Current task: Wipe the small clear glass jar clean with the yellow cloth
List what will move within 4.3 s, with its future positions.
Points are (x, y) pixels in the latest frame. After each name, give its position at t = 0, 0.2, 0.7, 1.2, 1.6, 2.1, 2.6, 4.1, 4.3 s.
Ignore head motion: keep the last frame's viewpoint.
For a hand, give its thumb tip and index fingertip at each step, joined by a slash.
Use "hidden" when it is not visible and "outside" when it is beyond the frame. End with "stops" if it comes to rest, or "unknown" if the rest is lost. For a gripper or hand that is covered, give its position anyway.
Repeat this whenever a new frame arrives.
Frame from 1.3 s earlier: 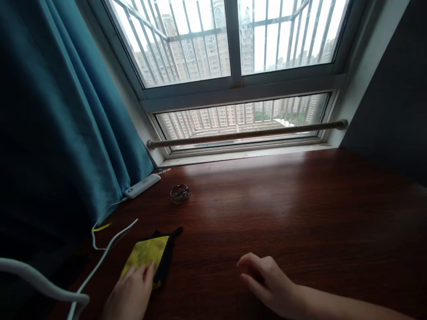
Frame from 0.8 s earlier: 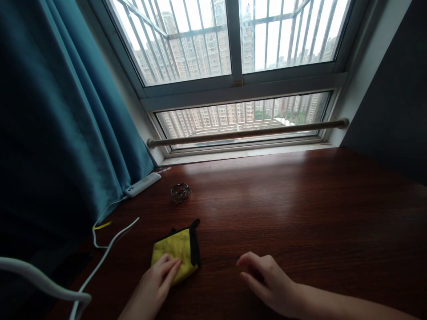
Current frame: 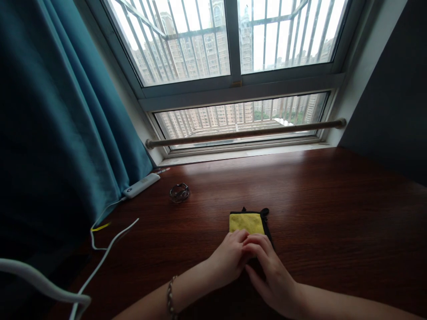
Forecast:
left hand: (250, 254)/(254, 256) (252, 251)/(254, 253) (250, 245)/(245, 220) (250, 248)/(250, 220) (252, 256)/(260, 233) (251, 250)/(259, 234) (250, 254)/(258, 235) (236, 238)/(248, 226) (242, 251)/(256, 242)
right hand: (252, 265)/(242, 254) (252, 266)/(241, 250) (245, 266)/(250, 228) (249, 268)/(262, 228) (247, 262)/(256, 226) (252, 262)/(246, 230) (251, 261)/(246, 230) (257, 225)/(251, 227) (260, 218)/(253, 222)

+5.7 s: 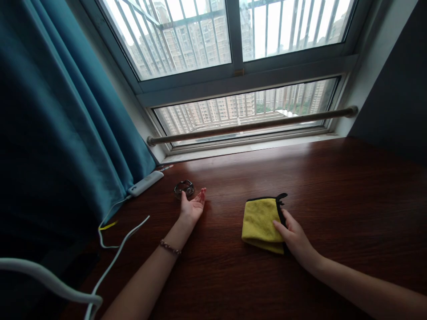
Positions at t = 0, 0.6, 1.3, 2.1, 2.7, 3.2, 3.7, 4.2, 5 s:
yellow cloth with black trim: (263, 223) (263, 223) (265, 222) (264, 226) (269, 229) (268, 230) (269, 234) (268, 237) (269, 237)
small clear glass jar: (184, 189) (183, 189) (205, 198) (252, 218) (265, 230) (262, 231) (258, 231) (259, 225) (261, 228)
left hand: (185, 192)/(201, 189) (184, 189)/(191, 189) unknown
right hand: (272, 219)/(271, 210) (273, 220)/(271, 211) (275, 215)/(273, 207) (264, 227)/(258, 214) (265, 221)/(262, 218) (266, 223)/(264, 222) (264, 226)/(262, 226) (266, 220)/(264, 222) (267, 218)/(265, 222)

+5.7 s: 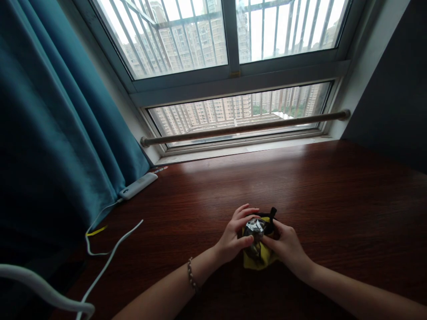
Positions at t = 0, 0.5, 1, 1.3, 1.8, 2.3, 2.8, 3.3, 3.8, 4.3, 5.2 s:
left hand: (255, 241)/(262, 220) (264, 263)/(254, 208) (260, 258)/(260, 214) (251, 238)/(262, 218) (266, 265)/(257, 210) (257, 252)/(256, 211) (265, 266)/(261, 214) (257, 252)/(262, 224) (264, 269)/(258, 212) (262, 269)/(262, 219) (263, 270)/(262, 219)
right hand: (258, 233)/(258, 226) (264, 223)/(262, 228) (260, 233)/(259, 225) (261, 231)/(260, 226) (265, 222)/(262, 230) (261, 234)/(260, 228) (265, 225)/(261, 231) (258, 235)/(259, 229) (265, 226)/(262, 231) (259, 234)/(259, 226) (260, 233)/(260, 229)

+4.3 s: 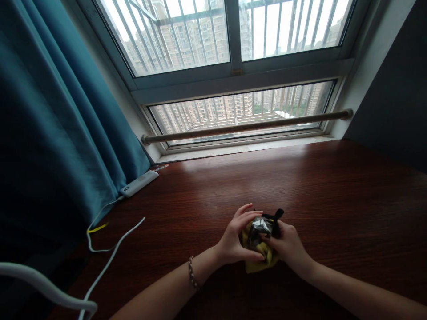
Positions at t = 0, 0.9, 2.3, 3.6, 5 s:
yellow cloth with black trim: (262, 246) (261, 245) (262, 244) (272, 247) (272, 253)
left hand: (263, 267)/(263, 218) (264, 268)/(264, 218) (262, 268)/(261, 215) (260, 255)/(255, 213) (263, 264)/(262, 218)
right hand: (260, 233)/(260, 225) (261, 232)/(261, 228) (262, 228)/(262, 229) (266, 224)/(265, 238) (263, 227)/(262, 232)

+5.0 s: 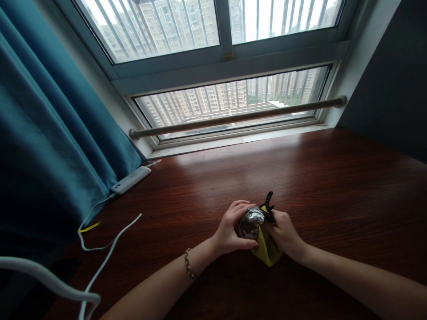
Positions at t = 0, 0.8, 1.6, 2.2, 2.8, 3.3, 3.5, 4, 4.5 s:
yellow cloth with black trim: (268, 240) (267, 243) (265, 236) (257, 223) (262, 221) (261, 216) (266, 224) (268, 221) (261, 225)
small clear glass jar: (251, 224) (251, 227) (241, 219) (246, 221) (244, 218) (245, 223) (245, 224) (245, 225) (241, 208)
left hand: (259, 251)/(258, 207) (259, 250)/(260, 211) (230, 202)/(248, 210) (240, 205)/(249, 214) (234, 198)/(249, 212) unknown
right hand: (258, 216)/(258, 221) (257, 220)/(256, 220) (261, 210)/(261, 219) (260, 223)/(253, 206) (270, 214)/(265, 205) (251, 237)/(247, 232) (257, 238)/(244, 238) (255, 242)/(247, 238) (263, 217)/(263, 211)

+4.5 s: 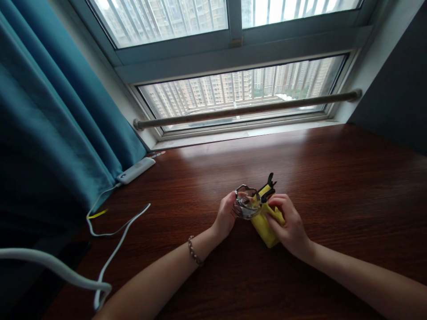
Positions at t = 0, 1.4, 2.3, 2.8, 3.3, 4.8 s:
yellow cloth with black trim: (267, 220) (275, 218) (261, 227) (262, 223) (263, 225) (265, 230)
small clear glass jar: (246, 202) (259, 215) (241, 196) (248, 202) (247, 199) (243, 198)
left hand: (235, 191)/(247, 195) (264, 239)/(254, 197) (231, 185)/(249, 188) (242, 194)/(253, 198) (242, 195)/(249, 192) (230, 187)/(248, 189)
right hand: (269, 212)/(269, 206) (274, 200)/(260, 195) (254, 240)/(239, 220) (260, 222)/(256, 196) (257, 233)/(247, 212) (268, 226)/(255, 213)

